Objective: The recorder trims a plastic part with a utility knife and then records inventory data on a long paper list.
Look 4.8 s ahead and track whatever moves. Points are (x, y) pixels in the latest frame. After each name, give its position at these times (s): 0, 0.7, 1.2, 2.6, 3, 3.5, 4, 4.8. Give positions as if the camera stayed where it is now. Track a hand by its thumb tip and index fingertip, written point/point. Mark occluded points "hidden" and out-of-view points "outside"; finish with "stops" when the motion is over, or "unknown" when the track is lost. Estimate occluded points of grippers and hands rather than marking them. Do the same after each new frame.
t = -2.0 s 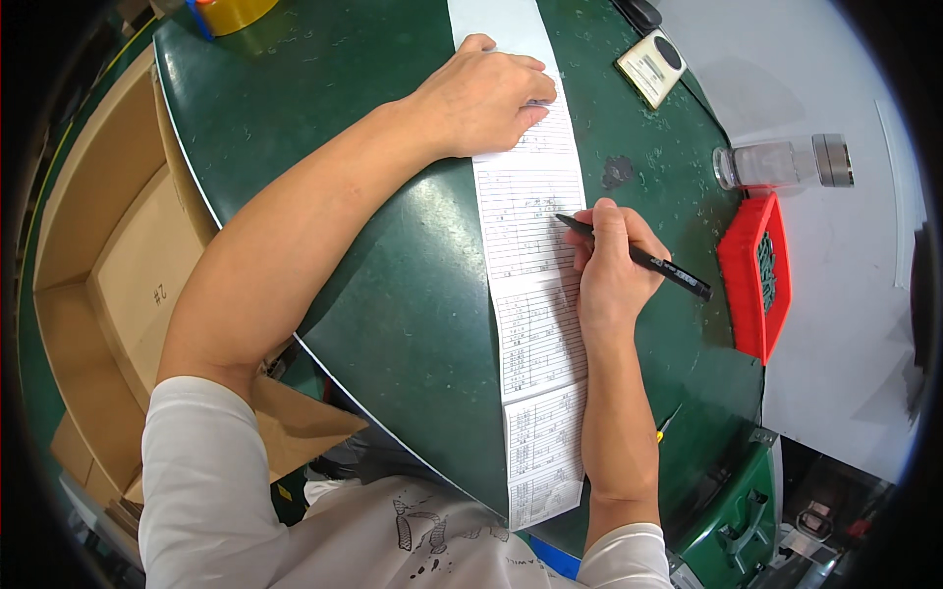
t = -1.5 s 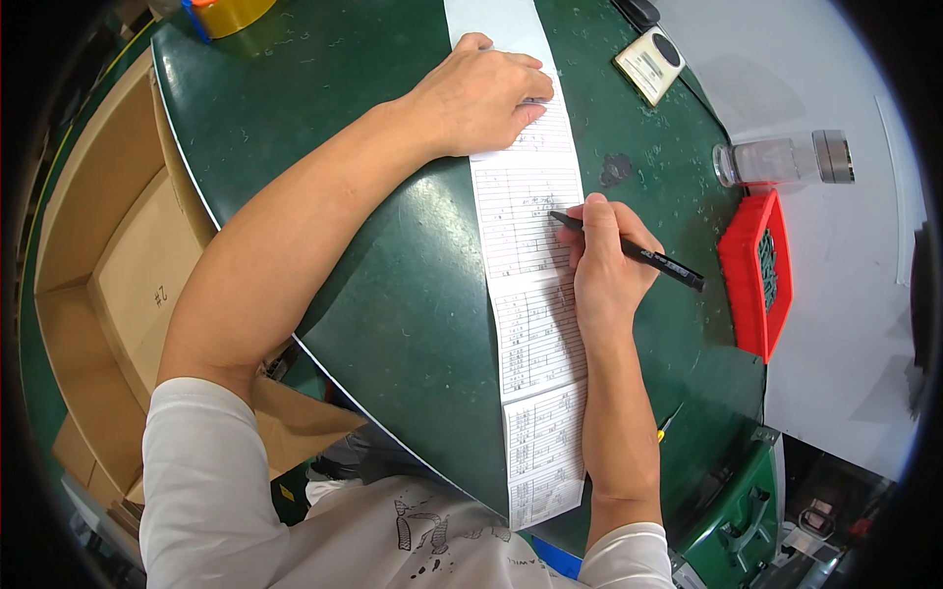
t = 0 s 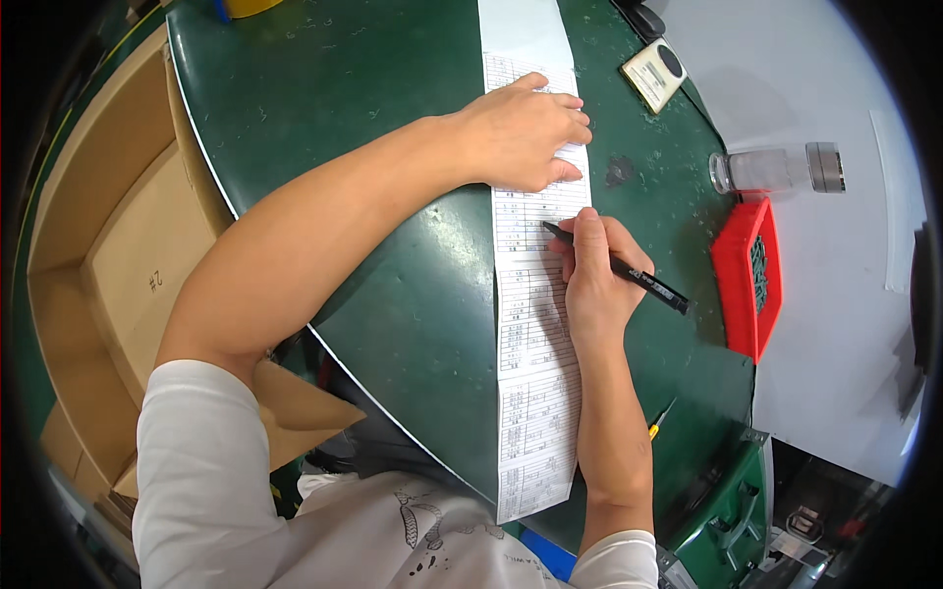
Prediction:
black marker pen: (616, 265) (638, 273) (629, 273) stops
right hand: (587, 206)/(560, 229) (611, 216)/(585, 238) (602, 214)/(575, 233) (597, 217)/(572, 235) (597, 215)/(571, 233) (595, 215)/(569, 232) (590, 218)/(566, 240) (597, 216)/(570, 240)

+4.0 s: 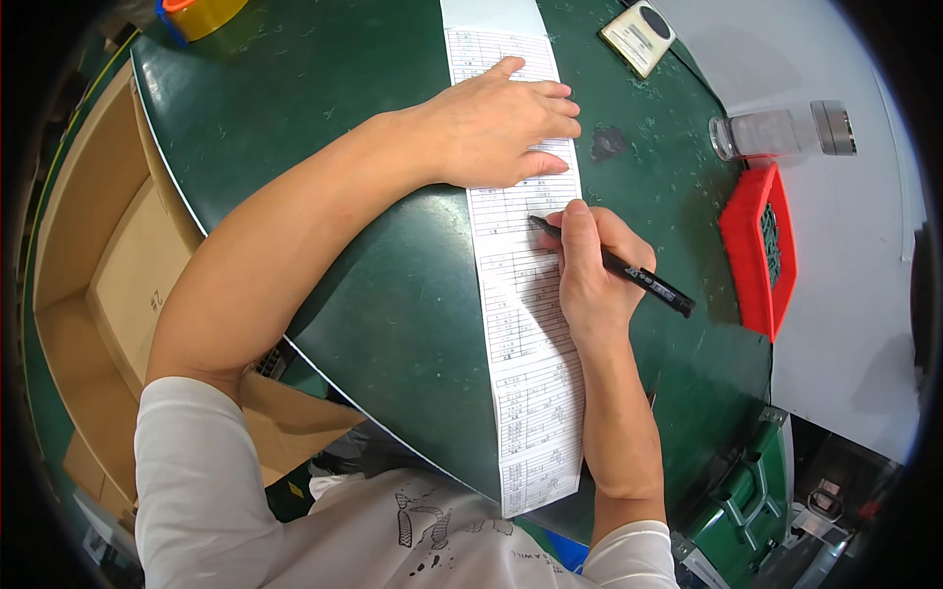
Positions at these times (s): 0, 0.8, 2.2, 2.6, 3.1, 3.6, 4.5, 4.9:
black marker pen: (611, 262) (616, 260) (621, 261) (626, 261) (623, 261) (651, 247) (636, 254) (638, 254)
right hand: (573, 200)/(551, 225) (581, 197)/(556, 225) (589, 199)/(562, 226) (593, 200)/(568, 229) (591, 200)/(563, 231) (616, 192)/(587, 214) (602, 195)/(578, 218) (603, 195)/(577, 220)

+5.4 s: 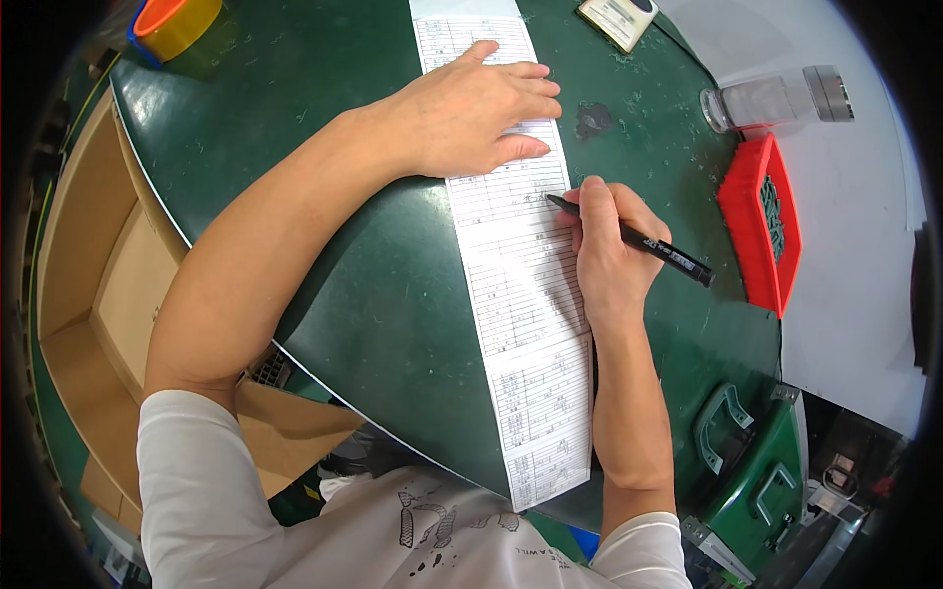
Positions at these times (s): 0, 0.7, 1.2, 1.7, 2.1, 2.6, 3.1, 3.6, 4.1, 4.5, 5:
black marker pen: (629, 236) (631, 248) (619, 246) (628, 243) (625, 243) (631, 245) (629, 248) (625, 245) (624, 244) (649, 231) (652, 233)
right hand: (591, 177)/(568, 204) (592, 185)/(564, 213) (573, 185)/(552, 216) (588, 185)/(561, 211) (589, 183)/(561, 209) (592, 185)/(562, 215) (588, 188)/(560, 218) (583, 187)/(557, 217) (580, 187)/(557, 212) (628, 179)/(599, 195) (615, 178)/(588, 204)

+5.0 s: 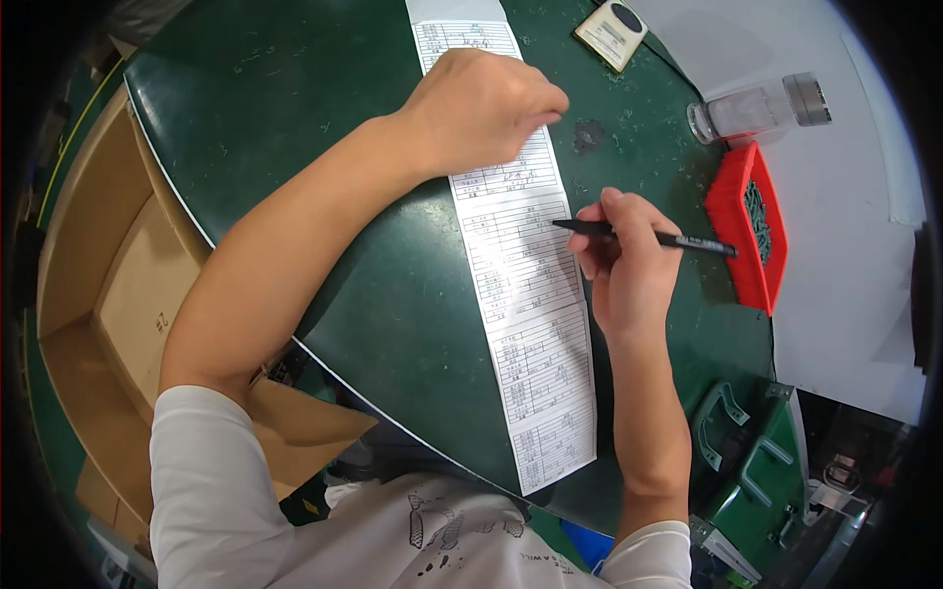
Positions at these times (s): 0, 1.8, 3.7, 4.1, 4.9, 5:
black marker pen: (645, 236) (608, 277) stops
long paper inventory list: (517, 231) (512, 246) stops
left hand: (540, 121)/(546, 110) (533, 206)/(525, 188) stops
right hand: (611, 187)/(587, 211) (566, 224)/(545, 245) (561, 229)/(548, 254) (570, 223)/(550, 249) stops

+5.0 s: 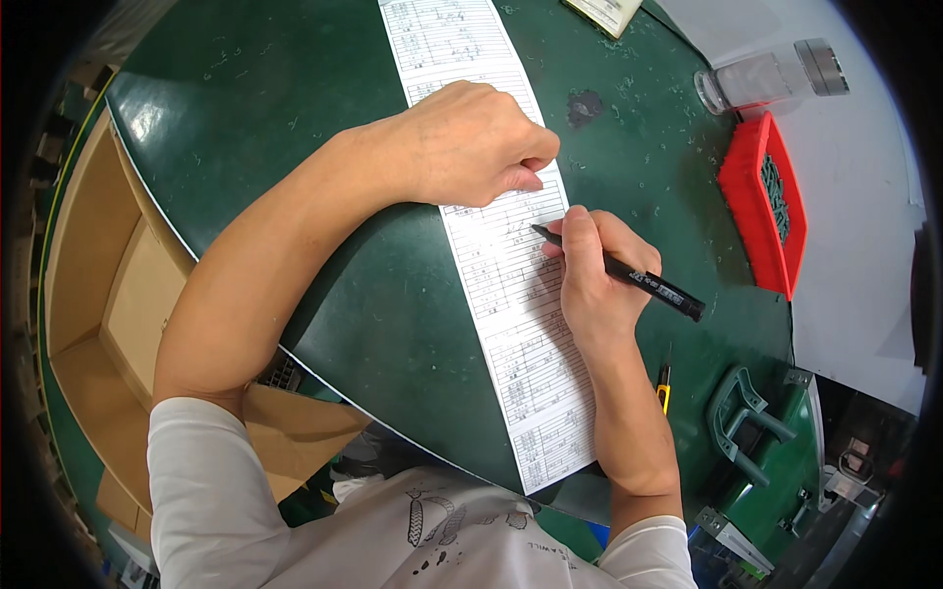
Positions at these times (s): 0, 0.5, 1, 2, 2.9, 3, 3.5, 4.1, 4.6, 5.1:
black marker pen: (617, 268) (617, 263) (630, 257) (628, 259) (622, 273) (621, 272) (627, 264) (628, 261) (649, 254) (617, 263)
left hand: (523, 184)/(513, 165) (524, 185)/(515, 165) (525, 186)/(516, 165) (524, 185)/(516, 163) (525, 186)/(516, 165) (526, 187)/(517, 166) (524, 183)/(514, 164) (525, 184)/(515, 165) (519, 162)/(508, 144) (534, 106)/(533, 96)
right hand: (568, 209)/(552, 237) (577, 202)/(556, 235) (588, 197)/(563, 226) (581, 198)/(560, 221) (576, 214)/(560, 245) (571, 216)/(555, 245) (577, 208)/(560, 236) (584, 206)/(562, 234) (625, 201)/(591, 236) (579, 193)/(551, 219)

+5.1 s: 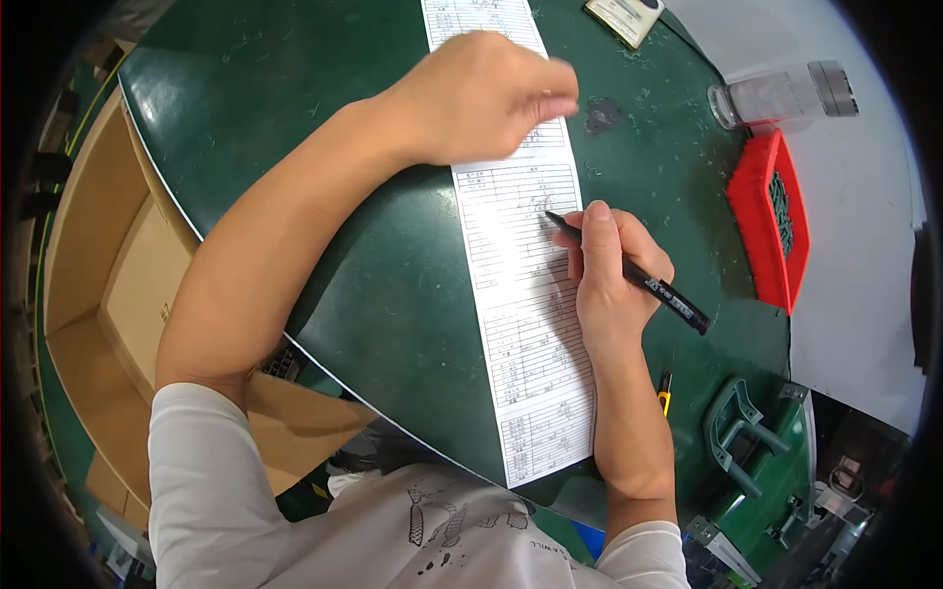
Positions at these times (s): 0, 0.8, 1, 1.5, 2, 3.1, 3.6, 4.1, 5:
black marker pen: (628, 269) (626, 264) (624, 266) (675, 243) (631, 267) (615, 283) stops
left hand: (556, 110)/(555, 100) (508, 179)/(497, 151) (507, 177)/(496, 150) (502, 220)/(490, 163) (488, 204)/(482, 156) stops
right hand: (595, 199)/(565, 222) (585, 202)/(559, 226) (584, 203)/(559, 228) (682, 204)/(655, 221) (595, 203)/(564, 227) (571, 220)/(550, 247) (563, 221)/(546, 244) (564, 228)/(548, 248) (567, 224)/(552, 249)

